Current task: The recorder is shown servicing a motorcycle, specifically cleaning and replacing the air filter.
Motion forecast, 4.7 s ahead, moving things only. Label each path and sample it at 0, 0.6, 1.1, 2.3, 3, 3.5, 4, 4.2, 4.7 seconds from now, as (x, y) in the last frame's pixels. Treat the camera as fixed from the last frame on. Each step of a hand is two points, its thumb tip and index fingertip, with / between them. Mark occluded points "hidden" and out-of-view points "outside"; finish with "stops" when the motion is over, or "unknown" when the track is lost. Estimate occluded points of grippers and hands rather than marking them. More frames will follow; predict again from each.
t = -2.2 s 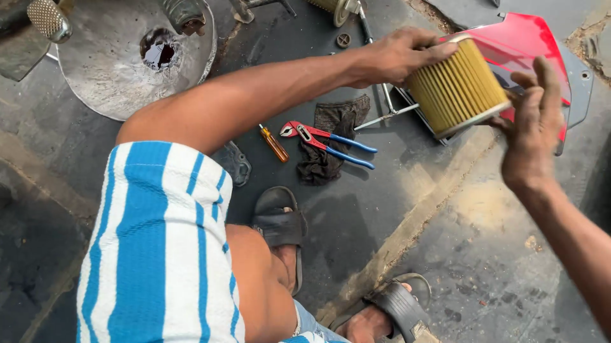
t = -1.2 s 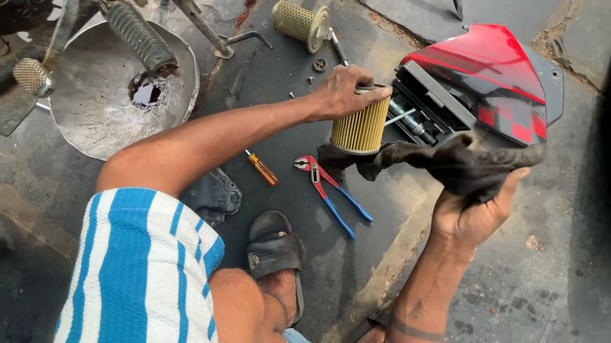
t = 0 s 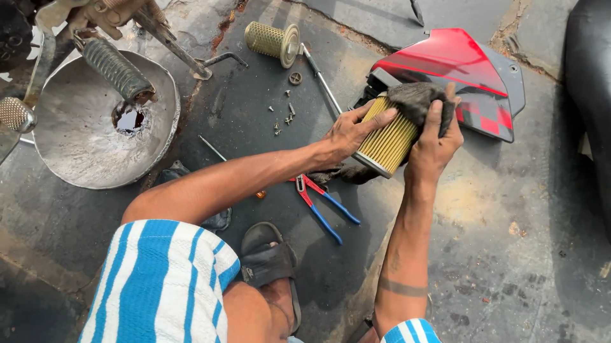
yellow pleated air filter: (387, 138) (369, 126) (361, 138) (322, 131) (371, 116) (368, 103) (366, 102) (393, 118) (386, 112)
dark cloth rag: (418, 103) (413, 113) (411, 143) (356, 150) (397, 143) (410, 168) (384, 162) (391, 170) (350, 169)
left hand: (389, 110)/(392, 103) (367, 94)/(370, 99) (362, 114)/(378, 112) (318, 160)/(346, 119) (383, 101)/(351, 93) (375, 79)/(355, 87) (383, 89)/(344, 70) (396, 109)/(378, 84) (404, 107)/(353, 84)
right hand: (415, 108)/(426, 86) (408, 133)/(411, 113) (406, 144)/(405, 131) (370, 158)/(364, 152) (390, 162)/(400, 147) (419, 169)/(453, 164) (401, 158)/(403, 149) (405, 154)/(399, 139) (364, 154)/(361, 140)

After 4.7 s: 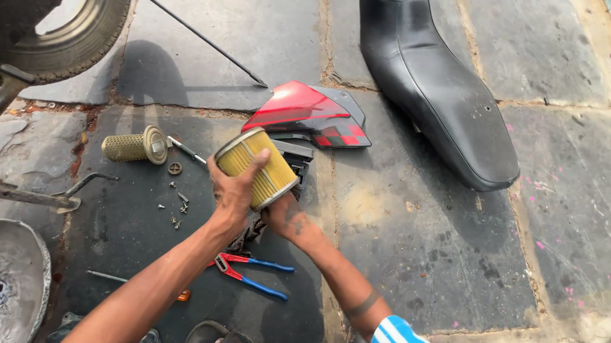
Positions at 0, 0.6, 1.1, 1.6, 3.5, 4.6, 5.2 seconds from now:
yellow pleated air filter: (256, 169) (237, 161) (238, 187) (229, 223) (157, 242) (15, 312) (15, 312)
dark cloth rag: (254, 227) (262, 220) (280, 203) (241, 244) (269, 217) (95, 183) outside
left hand: (264, 161)/(220, 156) (258, 153)/(224, 130) (254, 192)/(279, 170) (233, 243)/(263, 196) (216, 219)/(196, 195) (149, 220)/(99, 188) outside
right hand: (263, 206)/(254, 196) (287, 201)/(273, 185) (299, 185)/(284, 178) (276, 234)/(266, 231) unknown

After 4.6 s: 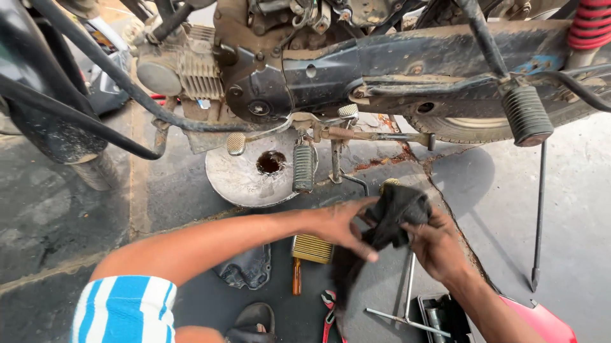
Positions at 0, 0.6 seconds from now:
dark cloth rag: (390, 219) (371, 136)
left hand: (369, 256)/(374, 201) (387, 113)/(396, 123)
right hand: (407, 229)/(401, 208) (383, 171)/(377, 139)

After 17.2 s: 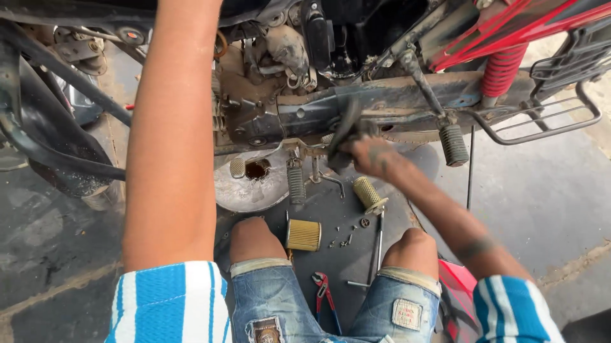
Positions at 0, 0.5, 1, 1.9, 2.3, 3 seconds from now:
dark cloth rag: (347, 136) (320, 106) (301, 246) (301, 246) (312, 265) (310, 253)
perforated metal filter holder: (368, 194) (368, 194) (368, 194) (328, 189) (340, 198) (347, 191)
right hand: (352, 154)/(337, 145) (341, 100)/(329, 85) (338, 212)/(346, 215) (348, 222)/(342, 222) (306, 282)/(315, 255) (331, 242)/(319, 239)

